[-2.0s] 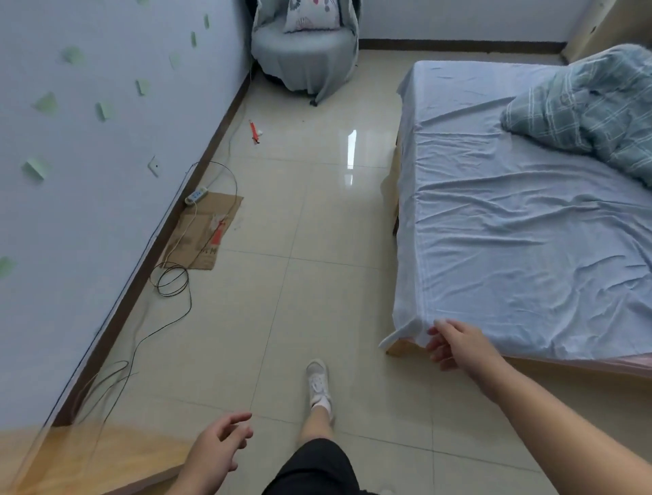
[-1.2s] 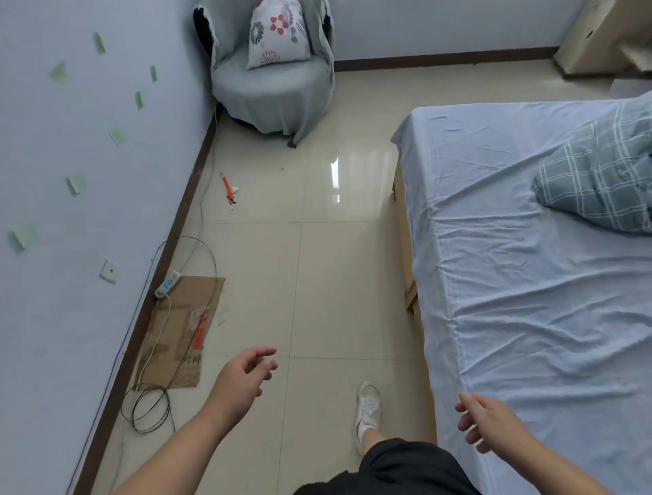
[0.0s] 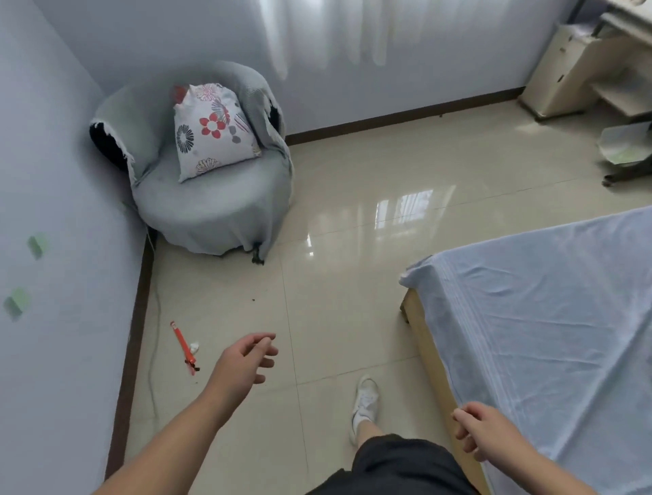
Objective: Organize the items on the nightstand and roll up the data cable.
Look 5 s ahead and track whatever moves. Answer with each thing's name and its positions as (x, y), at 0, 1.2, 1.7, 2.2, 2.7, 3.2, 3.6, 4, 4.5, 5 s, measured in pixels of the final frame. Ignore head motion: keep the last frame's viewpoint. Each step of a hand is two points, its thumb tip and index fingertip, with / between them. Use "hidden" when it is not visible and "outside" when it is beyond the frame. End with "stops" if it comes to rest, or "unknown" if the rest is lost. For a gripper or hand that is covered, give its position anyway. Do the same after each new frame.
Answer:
left hand: (263, 342)/(274, 340) (397, 83)/(402, 88) (482, 66)/(486, 69) (592, 45)/(593, 49) outside outside outside outside outside outside
right hand: (459, 419)/(457, 433) (470, 193)/(463, 194) (581, 100)/(572, 103) (640, 106)/(633, 104) outside outside outside outside outside outside

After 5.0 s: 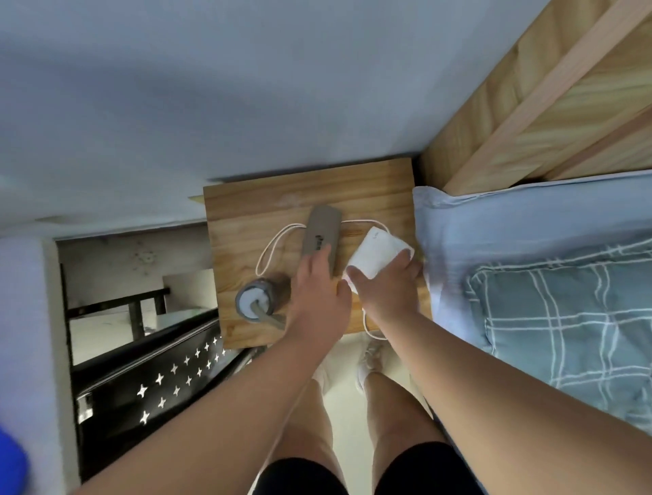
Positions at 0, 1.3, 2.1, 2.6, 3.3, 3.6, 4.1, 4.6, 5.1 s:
white tissue pack: (378, 258) (424, 280) (397, 190) (396, 193) (393, 179) (394, 179) (397, 184) stops
brown glasses case: (321, 238) (326, 230) (342, 185) (349, 186) (354, 182) (355, 189) stops
gray water bottle with strap: (261, 299) (261, 299) (261, 299) (261, 299) (261, 299) (261, 299) (261, 299) (261, 299) (238, 203)
white data cable: (351, 221) (351, 221) (351, 221) (351, 221) (351, 221) (351, 221) (351, 221) (285, 269) (313, 270)
left hand: (341, 280)/(329, 246) (347, 257)/(308, 206) (357, 206)/(319, 167) (365, 210)/(325, 175) (372, 201)/(336, 174) (352, 202)/(337, 177) (172, 293)/(183, 259) (286, 320)/(255, 276) (279, 214)/(242, 187)
right hand: (348, 270)/(407, 251) (455, 272)/(395, 265) (384, 200)/(410, 168) (376, 211)/(399, 175) (377, 193)/(393, 165) (378, 195)/(399, 161) (325, 296)/(315, 265) (333, 287)/(323, 277) (345, 306)/(351, 304)

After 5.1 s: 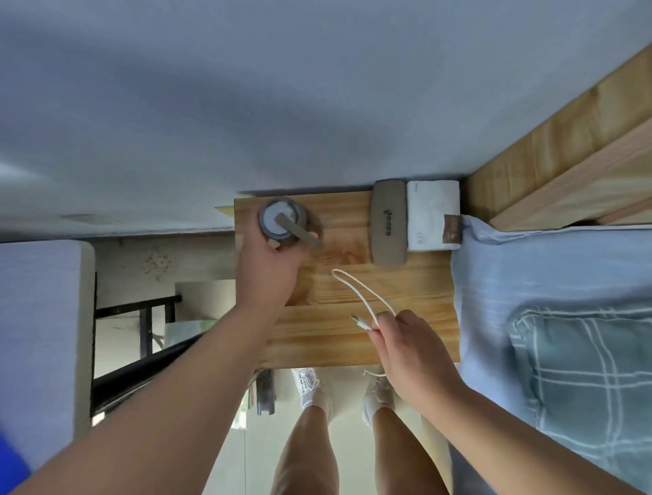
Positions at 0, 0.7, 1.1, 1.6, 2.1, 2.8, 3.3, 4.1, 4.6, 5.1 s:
gray water bottle with strap: (283, 223) (383, 199) stops
white data cable: (369, 304) (389, 311) (378, 372) hidden hidden hidden hidden hidden hidden hidden
left hand: (318, 236)/(285, 206) (364, 227)/(324, 185) (396, 390)/(406, 414) unknown
right hand: (376, 337)/(384, 336) (393, 337)/(395, 343) (382, 386)/(375, 403) outside unknown

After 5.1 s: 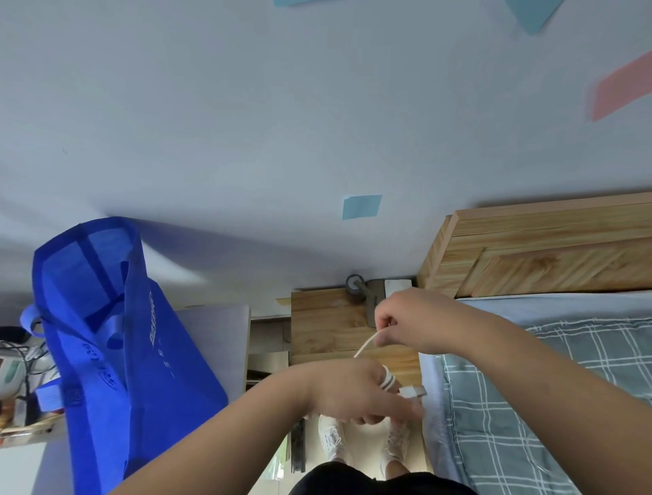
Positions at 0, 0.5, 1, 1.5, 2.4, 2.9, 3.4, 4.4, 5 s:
white data cable: (382, 371) (341, 324) (339, 333) (344, 331) (352, 310) (357, 326) (360, 335) (353, 319) (335, 336)
left hand: (423, 408)/(387, 429) (349, 290)/(354, 316) (365, 303)/(327, 322) (380, 312)/(379, 345) (346, 280)/(365, 297) (371, 333)/(376, 325) (375, 350)/(381, 340) (352, 328)/(356, 318) (328, 343)/(327, 336)
right hand: (369, 340)/(388, 339) (360, 347)/(360, 346) (350, 355)/(370, 349) (354, 360)/(358, 324) (363, 324)/(365, 307) (364, 333)/(382, 325) (369, 352)/(374, 335) (369, 326)/(368, 315) (347, 340)/(345, 341)

